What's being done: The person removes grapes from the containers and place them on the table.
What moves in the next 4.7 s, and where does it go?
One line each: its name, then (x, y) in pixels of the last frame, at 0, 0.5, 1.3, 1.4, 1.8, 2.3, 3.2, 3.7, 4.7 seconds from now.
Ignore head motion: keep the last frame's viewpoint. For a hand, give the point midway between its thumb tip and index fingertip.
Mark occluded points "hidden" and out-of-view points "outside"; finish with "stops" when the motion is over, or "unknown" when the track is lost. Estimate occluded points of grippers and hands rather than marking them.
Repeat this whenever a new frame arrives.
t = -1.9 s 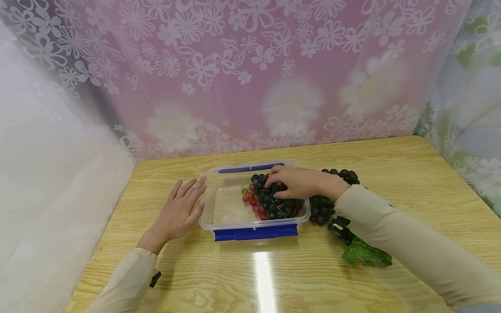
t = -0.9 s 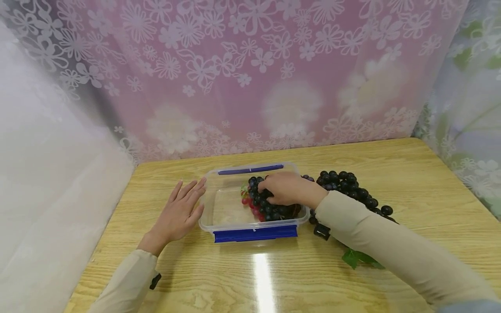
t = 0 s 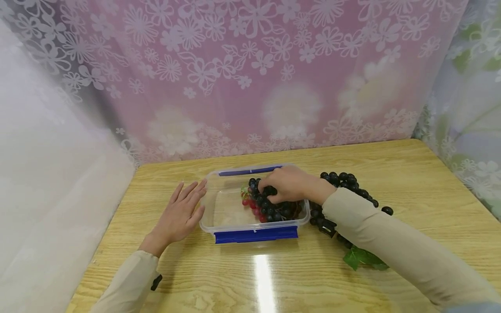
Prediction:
small black grape bunch: (272, 201) (275, 199) (280, 183) (281, 180) (295, 168) (343, 161) (393, 184) (370, 194) (365, 186)
right hand: (269, 197) (269, 191) (278, 170) (281, 168) (296, 155) (345, 146) (390, 175) (379, 191) (384, 187)

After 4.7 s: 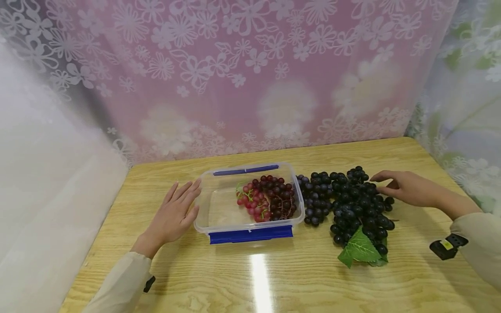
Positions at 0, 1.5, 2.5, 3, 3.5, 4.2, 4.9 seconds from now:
right hand: (377, 185) (328, 165) (282, 179) (277, 185) (276, 188) (278, 191) (274, 191)

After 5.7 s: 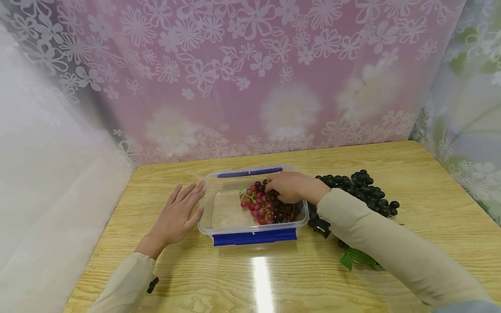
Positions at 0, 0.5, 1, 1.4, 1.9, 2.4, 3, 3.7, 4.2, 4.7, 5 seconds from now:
dark red grape bunch: (280, 203) (282, 204) (282, 203) (283, 201) (283, 197) (280, 189) (300, 177) (376, 169) (408, 183) (413, 199) (404, 200)
right hand: (277, 195) (280, 198) (279, 197) (279, 193) (280, 188) (279, 180) (301, 167) (378, 157) (409, 170) (406, 187) (393, 188)

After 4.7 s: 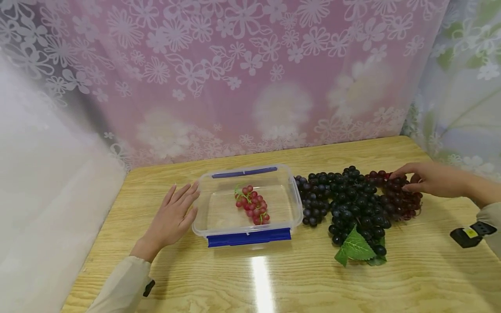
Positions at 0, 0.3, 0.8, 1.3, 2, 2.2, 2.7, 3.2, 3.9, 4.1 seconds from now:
dark red grape bunch: (399, 194) (390, 196) stops
right hand: (398, 183) (385, 184) (386, 184) (392, 183) (385, 172) (377, 168) (350, 164) (319, 168) (285, 179) (274, 182)

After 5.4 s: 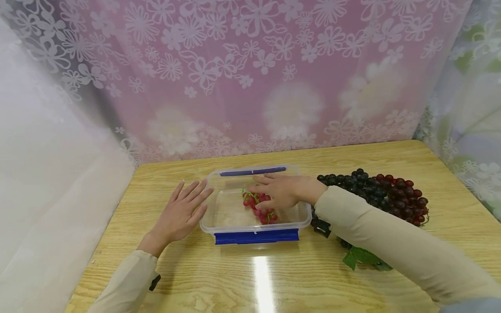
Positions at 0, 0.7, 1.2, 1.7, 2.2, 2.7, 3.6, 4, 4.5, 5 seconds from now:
light red grape bunch: (259, 206) (260, 205) (260, 206) (260, 204) (260, 204) (262, 196) (286, 166) (337, 148) (409, 157) (454, 189)
right hand: (256, 197) (262, 199) (267, 203) (267, 204) (266, 203) (266, 192) (295, 159) (349, 140) (424, 145) (468, 177)

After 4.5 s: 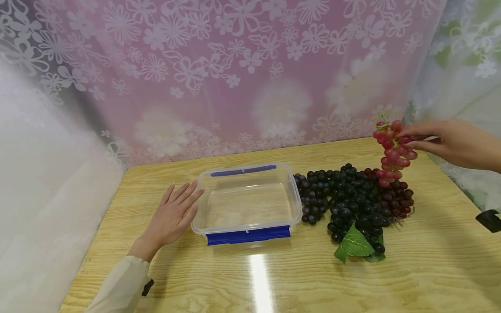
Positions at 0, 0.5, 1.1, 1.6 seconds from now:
light red grape bunch: (394, 151) (437, 181) (422, 201) (420, 204)
right hand: (407, 140) (450, 169) (429, 187) (420, 190)

